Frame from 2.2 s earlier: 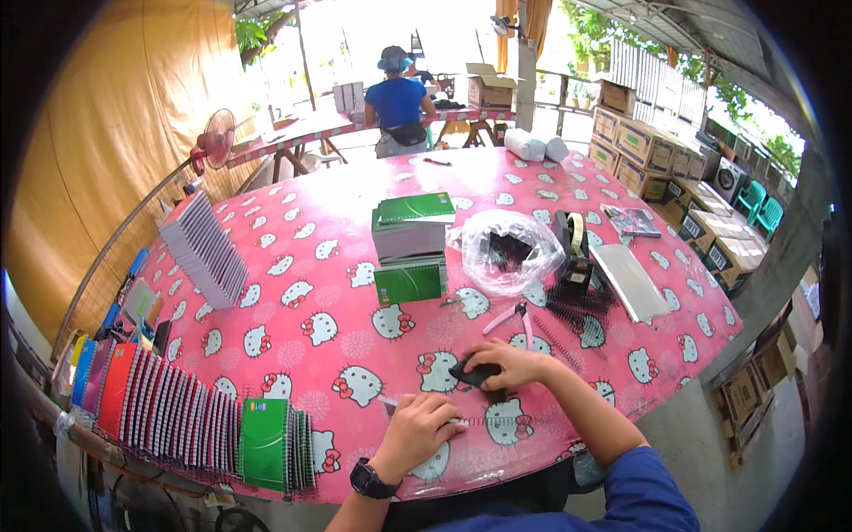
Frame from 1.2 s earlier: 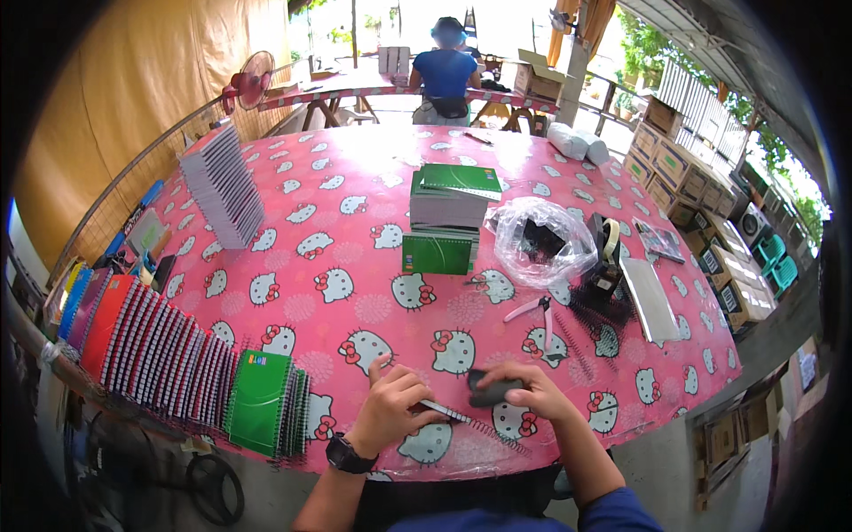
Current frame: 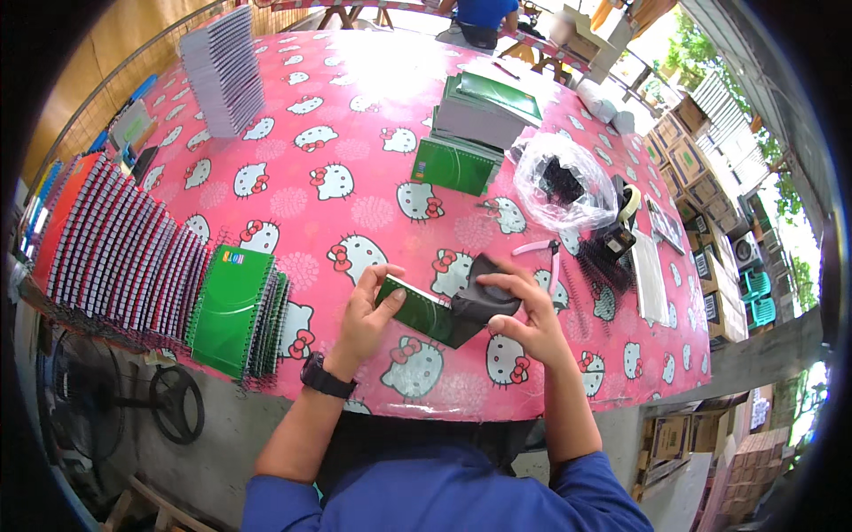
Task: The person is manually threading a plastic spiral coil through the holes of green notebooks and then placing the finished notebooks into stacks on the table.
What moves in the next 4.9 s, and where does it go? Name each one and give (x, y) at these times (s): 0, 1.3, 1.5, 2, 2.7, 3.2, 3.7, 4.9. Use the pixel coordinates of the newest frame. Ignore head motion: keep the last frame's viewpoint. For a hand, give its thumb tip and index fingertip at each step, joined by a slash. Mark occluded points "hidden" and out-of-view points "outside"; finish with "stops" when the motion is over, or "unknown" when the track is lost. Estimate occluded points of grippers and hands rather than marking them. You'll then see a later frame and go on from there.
black rubber pad: (485, 295) (469, 325) (457, 319) (447, 306) (527, 289) (528, 283) (528, 283) (510, 277)
green notebook: (429, 311) (430, 337) (429, 337) (433, 338) (447, 337) (445, 341) (440, 359) (234, 297)
black spiral coil: (433, 297) (446, 340) (442, 339) (439, 333) (457, 324) (448, 332) (441, 338) hidden
left hand: (407, 294)/(405, 273) (421, 334)/(404, 313) (419, 337)/(404, 316) (422, 336)/(405, 315) (430, 326)/(419, 311) (440, 340)/(430, 323) (432, 345)/(425, 341) (458, 193)/(466, 179)
right hand: (482, 323)/(475, 284) (493, 344)/(462, 323) (478, 336)/(455, 319) (455, 321)/(444, 298) (516, 300)/(529, 272) (441, 344)/(453, 320) (434, 346)/(449, 330) (518, 271)/(522, 259)

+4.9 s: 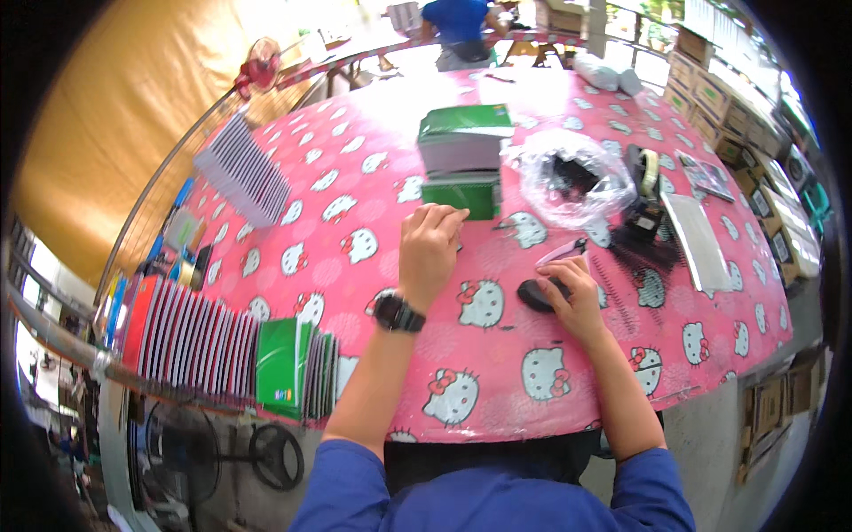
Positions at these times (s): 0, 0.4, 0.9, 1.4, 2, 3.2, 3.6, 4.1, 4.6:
green notebook: (459, 199) (472, 199) (465, 205) (449, 217) (467, 345) (463, 354) (465, 354) (465, 355) (464, 362)
black spiral coil: hidden hidden hidden (611, 279) (606, 366) (579, 331) (543, 366) (545, 370) (554, 396)
left hand: (460, 230)/(462, 215) (470, 196)/(472, 178) (456, 205)/(455, 186) (434, 214)/(413, 196) (445, 349)/(439, 325) (489, 364)/(496, 353) (497, 366)/(499, 354) (498, 369)/(504, 353) (513, 384)/(509, 369)
right hand: (542, 286)/(545, 273) (593, 288)/(608, 274) (596, 285)/(602, 279) (604, 280)/(607, 274) (498, 356)/(498, 336) (575, 323)/(581, 305) (530, 367)/(527, 354) (529, 371)/(528, 348) (546, 315)/(576, 271)

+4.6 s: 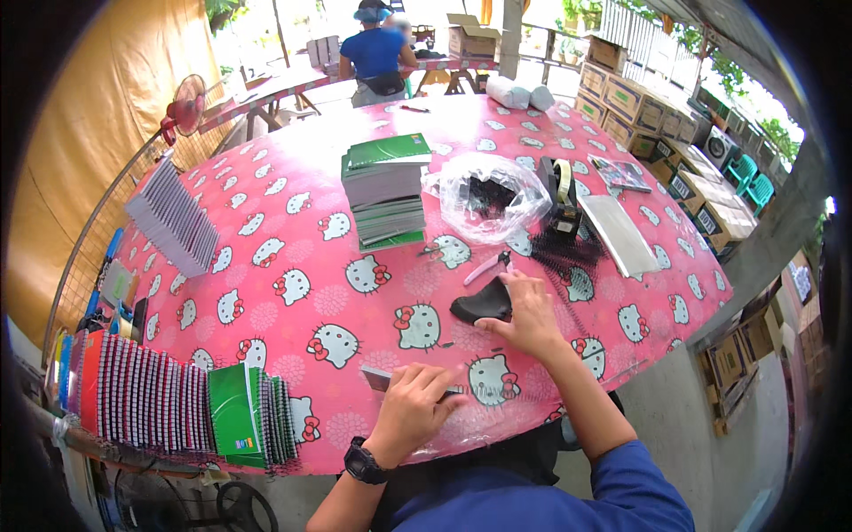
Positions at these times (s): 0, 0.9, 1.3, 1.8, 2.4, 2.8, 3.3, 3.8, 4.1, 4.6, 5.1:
black rubber pad: (482, 305) (473, 371) (450, 367) (440, 377) (429, 379) (412, 384) (445, 318) (445, 318) (445, 318) (453, 330) (453, 335)
green notebook: (411, 383) (411, 393) (404, 395) (392, 387) (404, 394) (400, 397) (408, 388) (402, 393) (379, 411) (242, 420) (232, 421)
black spiral coil: (506, 395) (483, 404) (459, 399) (434, 392) (437, 402) (411, 399) (415, 373) (407, 385) (383, 390) hidden hidden
left hand: (463, 394)/(456, 382) (434, 402)/(425, 389) (439, 402)/(421, 361) (409, 393)/(379, 365) (414, 399)/(392, 384) (416, 399)/(394, 385) (421, 382)/(405, 372) (424, 387)/(407, 381) (370, 390)/(355, 379) (275, 382)/(258, 347) (294, 360)/(287, 309)
right hand: (480, 327)/(501, 281) (486, 392)/(463, 374) (477, 386)/(449, 372) (473, 390)/(434, 375) (443, 388)/(426, 361) (435, 398)/(409, 374) (418, 385)/(415, 360) (416, 392)/(421, 371) (410, 391)/(409, 342) (451, 331)/(448, 318) (453, 320)/(451, 300)

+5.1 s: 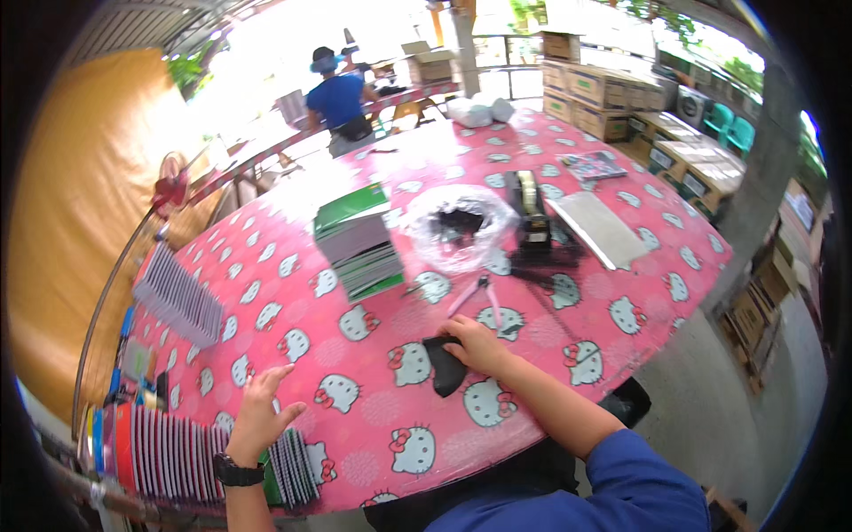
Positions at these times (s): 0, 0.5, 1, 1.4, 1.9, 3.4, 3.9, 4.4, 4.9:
black rubber pad: (445, 364) (474, 325) stops
thick stack of green notebooks: (351, 222) (351, 222) (351, 222) (358, 220) (375, 248) (403, 323) (403, 334) (405, 332) (414, 331)
left hand: (305, 407)/(291, 364) (313, 225)/(305, 222) (311, 219)/(326, 226) (322, 243)/(333, 239) (345, 267)/(348, 266) (365, 323)/(376, 322) (387, 327)/(369, 332) (385, 322)/(365, 327) (394, 328)/(362, 326)
right hand: (448, 350)/(443, 331) (480, 282)/(480, 273) (395, 195)/(397, 208) (387, 198)/(391, 211) (410, 227)/(408, 231) (446, 287)/(423, 286) (426, 293)/(414, 302) (435, 287)/(422, 296) (434, 292)/(427, 300)

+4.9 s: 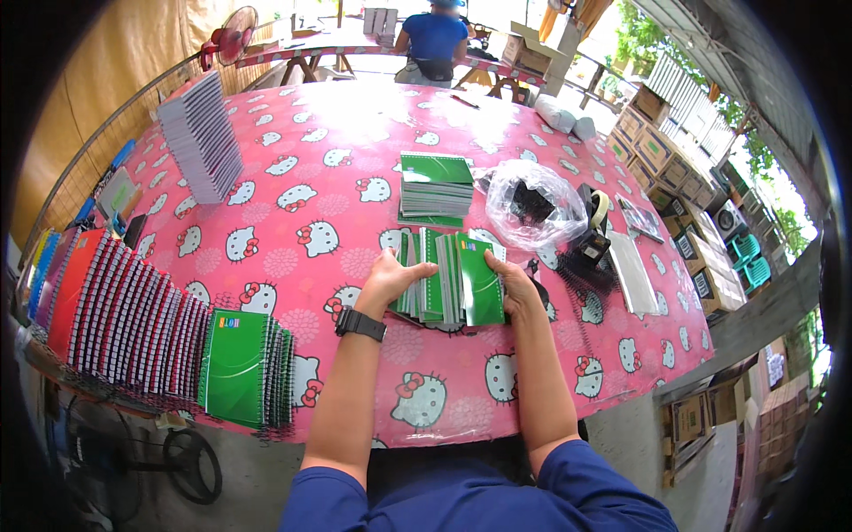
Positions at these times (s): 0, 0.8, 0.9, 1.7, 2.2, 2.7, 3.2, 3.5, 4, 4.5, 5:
green notebook: hidden hidden hidden hidden hidden hidden hidden hidden (434, 277) (429, 282) (430, 309)
thick stack of green notebooks: (450, 279) (452, 242) (458, 239) (433, 227) (440, 217) stops
thin stack of green notebooks: (437, 172) (437, 172) (437, 172) (437, 172) (437, 172) (441, 174) (456, 177) (483, 145) (435, 265) (433, 265) (447, 265)
left hand: (433, 268)/(388, 251) (436, 234)/(453, 194) (438, 232)/(458, 195) (431, 262)/(391, 207) (387, 200)/(369, 184) (408, 193)/(409, 186) (416, 200)/(411, 193) (414, 197)/(409, 192) (366, 202)/(368, 193) (419, 276)/(385, 237) (407, 325)/(396, 287)
right hand: (485, 251)/(471, 256) (456, 277)/(442, 244) (451, 267)/(434, 240) (457, 209)/(479, 191) (468, 173)/(473, 171) (465, 177)/(466, 187) (479, 176)/(475, 183) (518, 160)/(514, 155) (456, 283)/(480, 244) (456, 277)/(478, 235) (463, 306)/(468, 294)

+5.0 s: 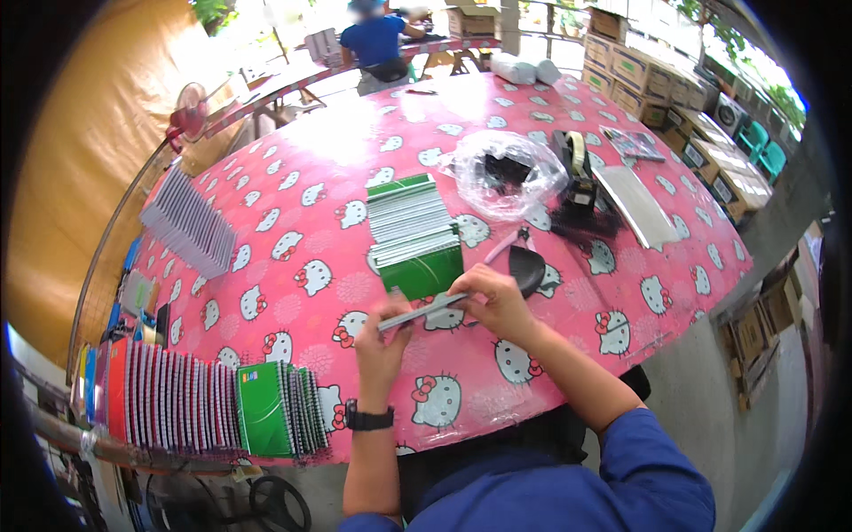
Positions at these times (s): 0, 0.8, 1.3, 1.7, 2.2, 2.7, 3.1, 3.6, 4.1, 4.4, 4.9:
black rubber pad: (527, 269) (527, 269) (527, 269) (527, 269) (518, 275) (509, 280) (504, 367) (490, 351) (481, 342) (484, 340) (452, 356)
green notebook: (422, 313) (439, 351) (440, 355) (439, 358) (446, 362) (443, 373) (447, 374) (442, 369) (444, 368) (456, 372) (453, 370)
black spiral coil: hidden (573, 276) (519, 339) (522, 348) (533, 370) (532, 382) (521, 381) (508, 375) (466, 367) (467, 365) (457, 366)
left hand: (408, 334)/(387, 301) (452, 356)/(468, 340) (462, 357)/(470, 347) (468, 363)/(470, 347) (499, 374)/(487, 358) (497, 385)/(487, 360) (469, 378)/(451, 366) (470, 377)/(450, 357) (452, 373)/(416, 345) (446, 373)/(422, 359) (448, 372)/(423, 356)
right hand: (451, 301)/(452, 288) (567, 269)/(571, 260) (510, 339)/(503, 331) (506, 351)/(495, 337) (522, 306)/(513, 260) (503, 310)/(508, 271) (517, 365)/(492, 351) (500, 355)/(485, 337) (493, 353)/(473, 338) (495, 349)/(471, 341) (463, 347)/(444, 342)

